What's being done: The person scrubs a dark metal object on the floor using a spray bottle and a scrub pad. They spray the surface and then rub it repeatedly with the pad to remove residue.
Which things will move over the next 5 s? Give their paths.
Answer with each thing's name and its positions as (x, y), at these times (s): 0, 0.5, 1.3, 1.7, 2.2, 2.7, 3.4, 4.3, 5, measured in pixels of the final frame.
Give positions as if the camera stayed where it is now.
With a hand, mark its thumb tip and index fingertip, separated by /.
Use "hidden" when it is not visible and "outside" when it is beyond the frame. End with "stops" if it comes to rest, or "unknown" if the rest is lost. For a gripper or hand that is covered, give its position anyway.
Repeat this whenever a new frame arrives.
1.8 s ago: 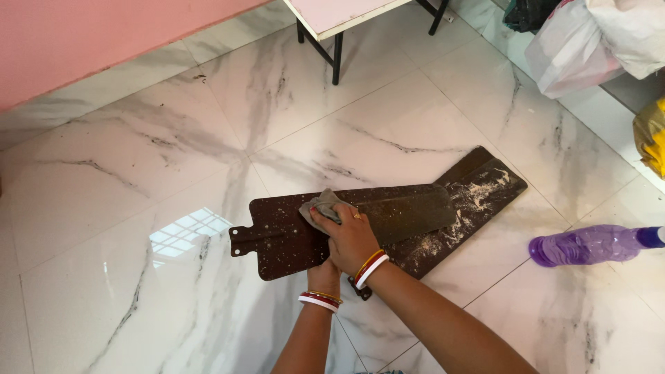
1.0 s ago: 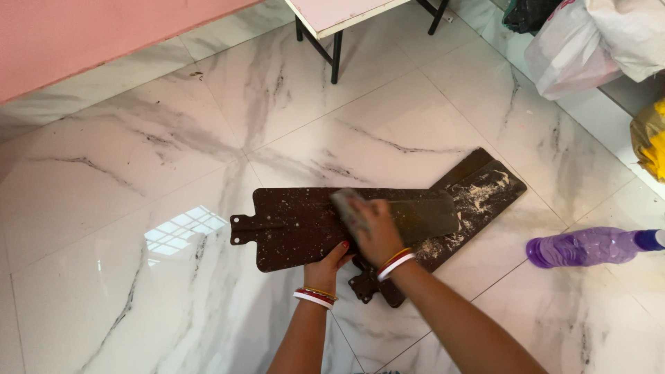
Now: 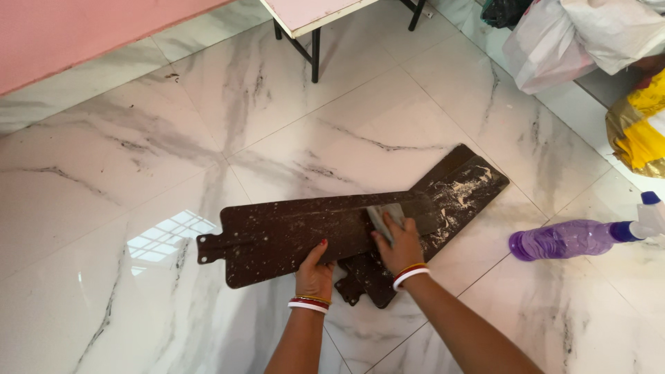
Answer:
dark brown metal fan blade: (322, 231) (309, 230) (311, 231) (313, 233) (312, 231) (307, 235) (307, 233) (282, 233) (278, 238)
grey folded scrub cloth: (386, 219) (375, 225) (403, 217) (331, 232) (361, 217) (385, 200) (391, 209) (386, 221) (378, 223)
left hand: (323, 243)/(315, 233) (317, 240)/(315, 234) (322, 243)/(317, 235) (320, 242)/(315, 233) (323, 244)/(316, 236) (326, 249)/(320, 241) (323, 246)/(318, 238) (306, 244)/(302, 238) (297, 244)/(295, 237)
right hand: (376, 234)/(385, 212) (380, 246)/(375, 220) (398, 231)/(401, 213) (341, 260)/(333, 231) (364, 242)/(361, 214) (393, 226)/(381, 196) (400, 234)/(388, 207) (395, 241)/(385, 217) (387, 245)/(377, 222)

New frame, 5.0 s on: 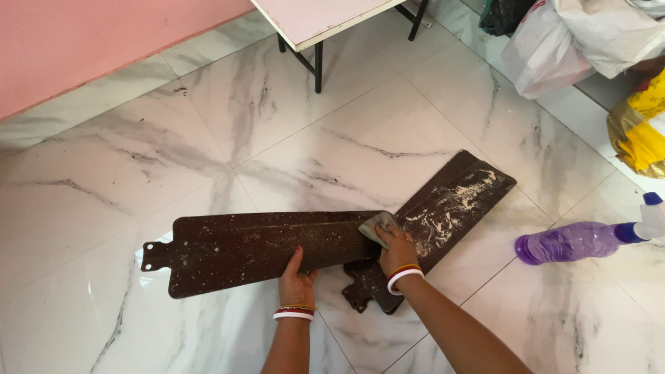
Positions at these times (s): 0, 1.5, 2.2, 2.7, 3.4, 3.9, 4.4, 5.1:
dark brown metal fan blade: (281, 245) (272, 237) (279, 238) (279, 247) (297, 243) (305, 242) (314, 238) (319, 239)
grey folded scrub cloth: (378, 228) (397, 188) (407, 194) (359, 215) (397, 219) (345, 232) (358, 223) (350, 230)
left hand: (299, 250)/(297, 244) (307, 240)/(306, 230) (308, 237)/(306, 230) (322, 240)/(322, 235) (301, 245)/(319, 237) (302, 245)/(322, 233) (318, 241)/(340, 241) (325, 244)/(340, 232)
right hand: (388, 248)/(378, 226) (400, 197)/(394, 176) (403, 215)/(399, 190) (366, 245)/(351, 217) (390, 238)/(385, 214) (354, 268)/(335, 237) (364, 253)/(346, 226) (359, 271)/(343, 234)

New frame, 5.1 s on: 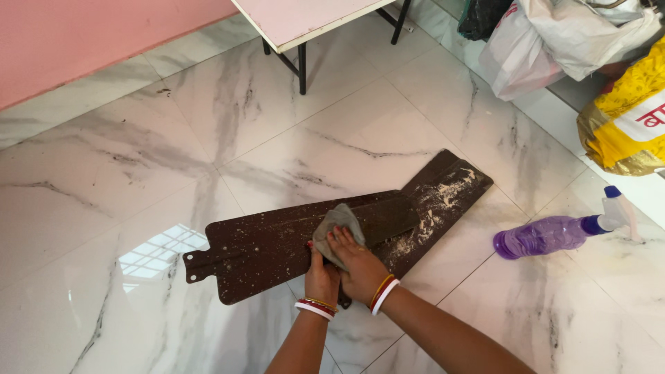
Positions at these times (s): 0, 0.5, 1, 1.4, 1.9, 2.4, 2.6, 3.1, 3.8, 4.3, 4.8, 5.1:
dark brown metal fan blade: (308, 240) (321, 233) (336, 217) (342, 214) (348, 209) (351, 207) (355, 204) (354, 191) (393, 229) (387, 222) (379, 210) (381, 203)
grey folded scrub cloth: (339, 231) (346, 222) (331, 215) (358, 205) (334, 204) (345, 210) (347, 203) (347, 189) (380, 221) (380, 225) (360, 207) (363, 208)
left hand: (313, 245)/(329, 233) (272, 249)/(284, 232) (260, 246)/(276, 226) (272, 245)/(288, 231) (284, 234)/(298, 224) (300, 231)/(307, 225) (279, 225)/(297, 213) (293, 220)/(305, 211) (339, 268)/(338, 254) (338, 266)/(337, 255) (335, 255)/(330, 243) (320, 255)/(332, 237)
right hand: (348, 271)/(332, 235) (354, 254)/(340, 225) (328, 250)/(322, 218) (363, 230)/(348, 207) (335, 234)/(323, 208) (357, 238)/(335, 216) (363, 232)/(338, 210) (362, 210)/(340, 197) (390, 248)/(368, 229) (379, 251)/(367, 232) (364, 227)/(352, 212) (362, 237)/(356, 214)

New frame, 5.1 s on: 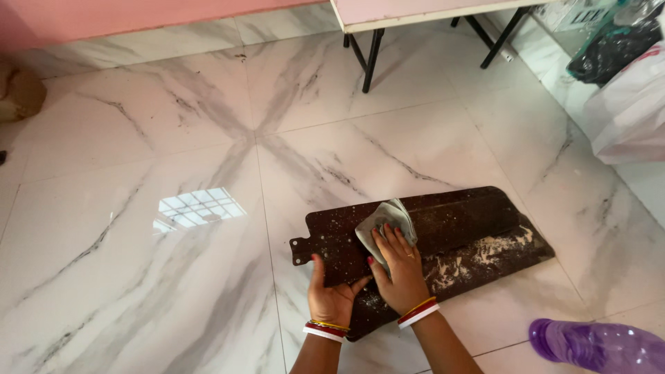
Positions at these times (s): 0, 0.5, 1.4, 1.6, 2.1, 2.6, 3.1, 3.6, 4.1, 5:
dark brown metal fan blade: (407, 230) (409, 229) (411, 237) (416, 232) (412, 230) (409, 230) (393, 234) (378, 239) (380, 249) (396, 247)
grey folded scrub cloth: (386, 228) (385, 227) (407, 234) (373, 240) (393, 244) (369, 251) (416, 238) (357, 257) (350, 265) (393, 252)
left hand: (316, 256)/(340, 245) (317, 244)/(335, 244) (322, 255)/(345, 251) (318, 250)/(346, 249) (319, 253)/(343, 248) (318, 257)/(343, 256) (309, 261)/(326, 247) (331, 274)/(340, 271) (337, 282)/(345, 275) (354, 281)/(356, 275)
right hand: (373, 259)/(376, 231) (370, 262)/(372, 234) (402, 267)/(395, 234) (368, 281)/(358, 247) (394, 280)/(376, 250) (372, 284)/(357, 259) (405, 270)/(406, 237) (359, 292)/(346, 266) (358, 299)/(342, 270) (393, 282)/(380, 253)

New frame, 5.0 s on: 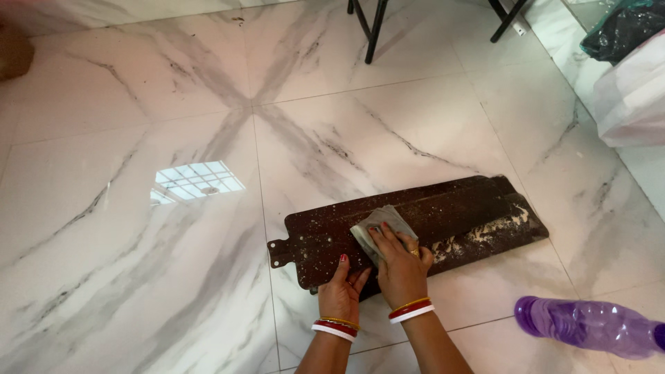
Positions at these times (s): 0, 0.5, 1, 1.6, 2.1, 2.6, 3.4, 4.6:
dark brown metal fan blade: (387, 225) (390, 232) (394, 223) (407, 221) (394, 222) (387, 228) (396, 224) (380, 223)
grey folded scrub cloth: (383, 231) (389, 237) (408, 223) (417, 221) (406, 220) (383, 227) (392, 222) (369, 228)
left hand: (344, 257)/(346, 252) (344, 258)/(347, 249) (349, 250)/(347, 240) (366, 248)/(364, 238) (349, 252)/(348, 242) (340, 255)/(340, 243) (297, 253)/(341, 236) (305, 253)/(319, 248)
right hand: (381, 259)/(370, 230) (373, 260)/(379, 233) (394, 241)/(396, 219) (406, 243)/(404, 220) (399, 242)/(394, 218) (381, 250)/(372, 240) (386, 251)/(380, 223) (370, 259)/(360, 233)

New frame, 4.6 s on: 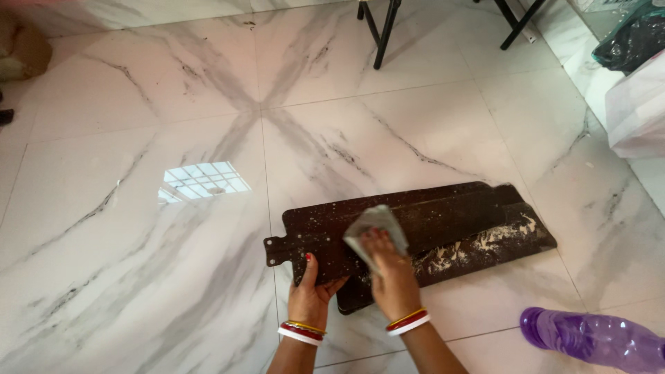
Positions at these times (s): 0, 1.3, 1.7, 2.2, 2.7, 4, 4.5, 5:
dark brown metal fan blade: (387, 228) (349, 234) (354, 235) (328, 244) (304, 250) (312, 255) (319, 259) (327, 257)
grey folded scrub cloth: (375, 232) (397, 224) (363, 234) (423, 225) (422, 228) (438, 205) (340, 217) (415, 246)
left hand: (309, 256)/(324, 251) (330, 257)/(338, 249) (335, 255)/(343, 248) (332, 257)/(332, 245) (317, 260)/(317, 250) (329, 273)/(328, 262) (332, 275)/(329, 263) (343, 271)/(337, 259)
right hand: (376, 263)/(365, 237) (399, 258)/(389, 237) (370, 270)/(362, 250) (411, 249)/(412, 220) (412, 252)/(414, 230) (428, 219)/(426, 196) (348, 245)/(331, 228) (414, 250)/(413, 236)

